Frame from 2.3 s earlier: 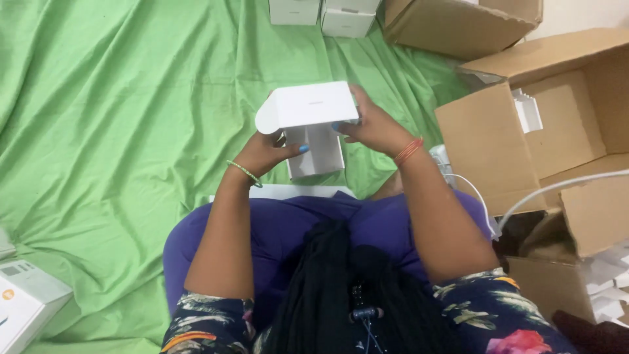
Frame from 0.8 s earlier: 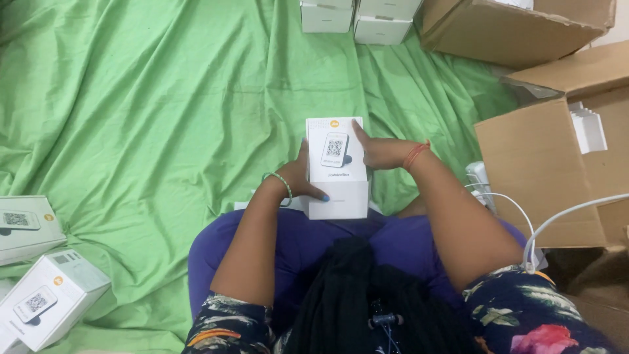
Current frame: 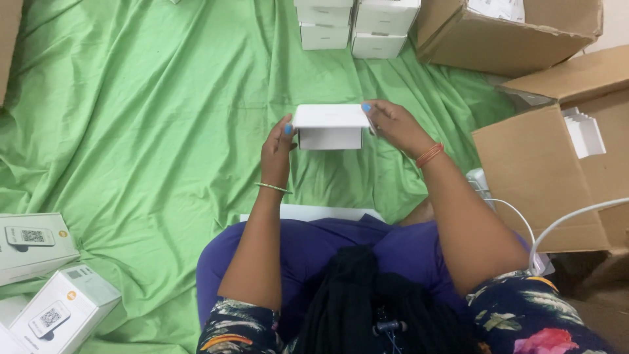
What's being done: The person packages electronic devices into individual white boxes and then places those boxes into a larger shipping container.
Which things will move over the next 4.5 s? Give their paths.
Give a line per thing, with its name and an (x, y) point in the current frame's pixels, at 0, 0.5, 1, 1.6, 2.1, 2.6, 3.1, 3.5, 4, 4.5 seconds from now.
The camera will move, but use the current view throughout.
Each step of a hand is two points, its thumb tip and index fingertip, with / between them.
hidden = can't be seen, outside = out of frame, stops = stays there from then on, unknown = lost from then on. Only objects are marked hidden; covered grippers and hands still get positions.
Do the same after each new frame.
white product box with QR picture: (330, 126) (333, 126) (334, 125) (335, 129) (334, 137) outside hidden hidden hidden hidden
white product box with QR picture: (64, 309) (64, 309) (64, 309) (64, 309) (64, 309) (64, 309) (64, 309) (64, 309) (64, 309) (77, 292)
left hand: (288, 127)/(289, 115) (302, 129)/(299, 122) (304, 130)/(302, 122) (316, 148)/(310, 112) (325, 150)/(303, 121) (298, 4)/outside outside (274, 45)/outside (144, 226)/(75, 217) (118, 313)/(71, 258)
right hand: (366, 109)/(360, 109) (368, 110)/(359, 108) (365, 109)/(363, 101) (359, 152)/(350, 113) (355, 158)/(350, 109) (350, 9)/outside unknown

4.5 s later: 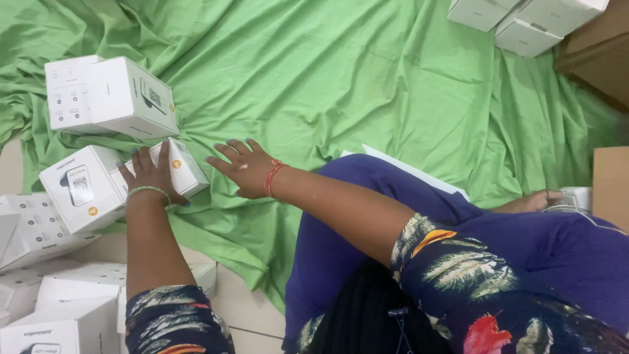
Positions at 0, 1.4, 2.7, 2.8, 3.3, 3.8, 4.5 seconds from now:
white product box with QR picture: (169, 172) (441, 103) (465, 109) (465, 109) (477, 116) (450, 108) (457, 120)
large white cardboard insert tray: hidden hidden hidden (464, 116) (464, 116) (445, 113) (427, 138)
left hand: (188, 205)/(164, 141) (411, 102)/(392, 90) (427, 126)/(418, 98) (426, 134)/(414, 105) (443, 110)/(436, 75) (428, 80)/(424, 77) (439, 68)/(417, 99)
right hand: (241, 195)/(208, 158) (442, 148)/(468, 97) (507, 118)/(497, 103) (515, 108)/(508, 97) (546, 90)/(536, 85) (445, 139)/(447, 129) (418, 180)/(413, 151)

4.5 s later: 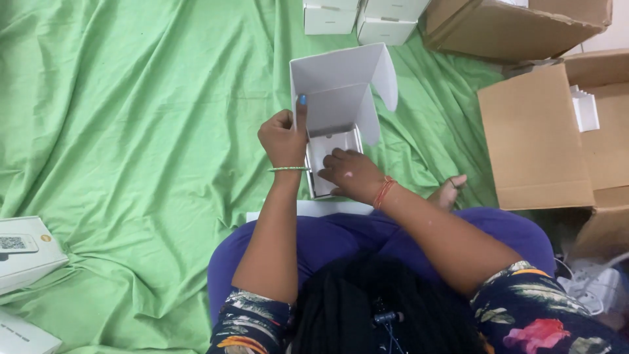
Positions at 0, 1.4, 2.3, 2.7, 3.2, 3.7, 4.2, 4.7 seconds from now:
white product box with QR picture: (334, 138) (350, 138) stops
large white cardboard insert tray: (332, 152) (342, 126) (352, 109) (486, 83) (616, 123) (572, 134) (572, 127) (603, 108)
left hand: (301, 100)/(298, 130) (337, 126)/(323, 103) (325, 119)/(313, 94) (450, 125)/(406, 77) (592, 149)/(604, 83) (557, 137)/(549, 124) (566, 141)/(549, 137) (384, 129)/(381, 109)
right hand: (337, 194)/(321, 171) (357, 160)/(355, 104) (388, 100)/(374, 79) (529, 85)/(539, 44) (624, 105)/(623, 101) (557, 140)/(603, 121) (565, 120)/(619, 103) (439, 96)/(451, 61)

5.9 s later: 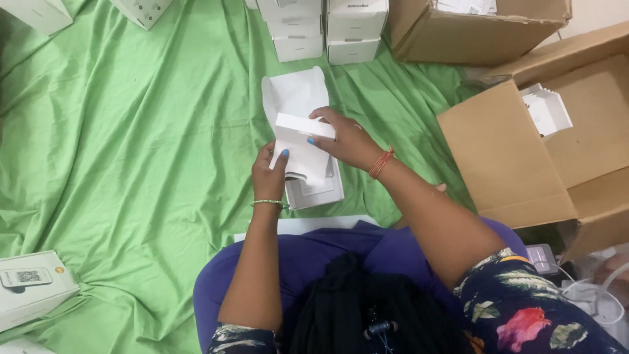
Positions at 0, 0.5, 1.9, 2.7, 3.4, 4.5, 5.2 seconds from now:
white product box with QR picture: (310, 172) (310, 172) (310, 172) (310, 172) (310, 172) (304, 143) (302, 143)
small folded white cardboard insert: (302, 148) (295, 139) (300, 129) (310, 138) (336, 106) (391, 122) (391, 122)
white paper manual booklet: (318, 185) (318, 185) (318, 185) (318, 185) (318, 185) (318, 185) (306, 170)
left hand: (286, 152)/(279, 141) (277, 139)/(269, 130) (280, 141)/(277, 130) (282, 143)/(285, 142) (280, 142)/(283, 137) (300, 144)/(299, 142) (303, 145)/(296, 144)
right hand: (313, 139)/(314, 115) (320, 137)/(315, 113) (319, 137)/(315, 96) (328, 139)/(322, 116) (347, 119)/(353, 93) (325, 192)/(307, 150) (324, 182)/(313, 154)

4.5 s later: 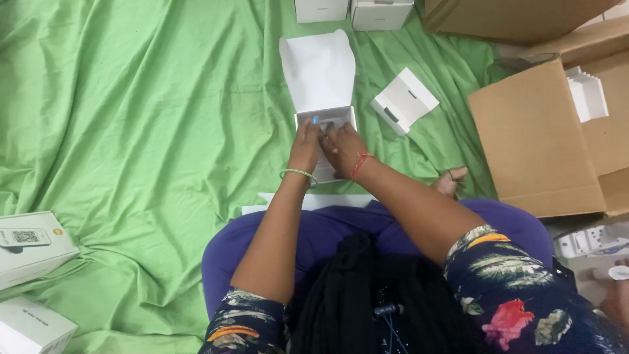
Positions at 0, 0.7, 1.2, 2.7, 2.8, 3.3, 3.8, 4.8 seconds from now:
white product box with QR picture: (324, 120) (322, 121) (322, 122) (360, 103) (360, 103) (360, 103) (347, 125) (363, 123)
white paper manual booklet: (325, 148) (325, 150) (326, 151) (461, 1) outside outside hidden hidden
left hand: (315, 122)/(314, 120) (319, 122)/(311, 121) (319, 127)/(308, 119) (417, 4)/outside outside (363, 85)/(351, 67) (310, 114)/(300, 103) (345, 150)/(319, 98)
right hand: (338, 174)/(322, 129) (338, 163)/(328, 133) (330, 141)/(328, 139) (471, 3)/outside outside outside (374, 65)/(363, 74) (387, 123)/(378, 76)

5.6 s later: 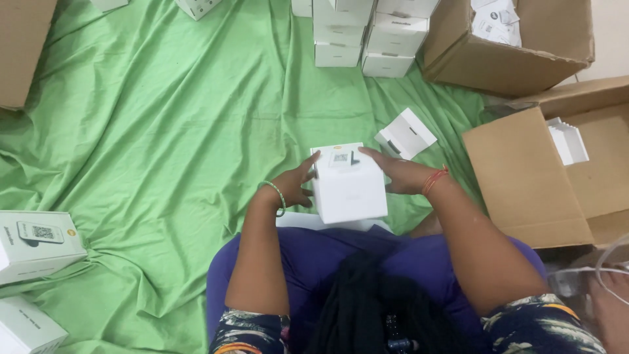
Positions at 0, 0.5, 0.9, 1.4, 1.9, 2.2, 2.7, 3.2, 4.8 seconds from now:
white product box with QR picture: (348, 184) (335, 181) (340, 146) (343, 142) (344, 142) (344, 144) (342, 147) (345, 148) hidden
left hand: (312, 207)/(315, 149) (321, 209)/(303, 191) (319, 172)/(302, 146) (314, 143)/(307, 140) (312, 144)/(311, 144) (311, 147)/(309, 148) (333, 182)/(317, 133) (325, 159)/(302, 139) unknown
right hand: (382, 193)/(359, 147) (356, 214)/(355, 151) (357, 154)/(362, 123) (380, 123)/(373, 147) (376, 119)/(370, 128) (372, 126)/(369, 123) (367, 174)/(360, 137) (354, 161)/(364, 125) unknown

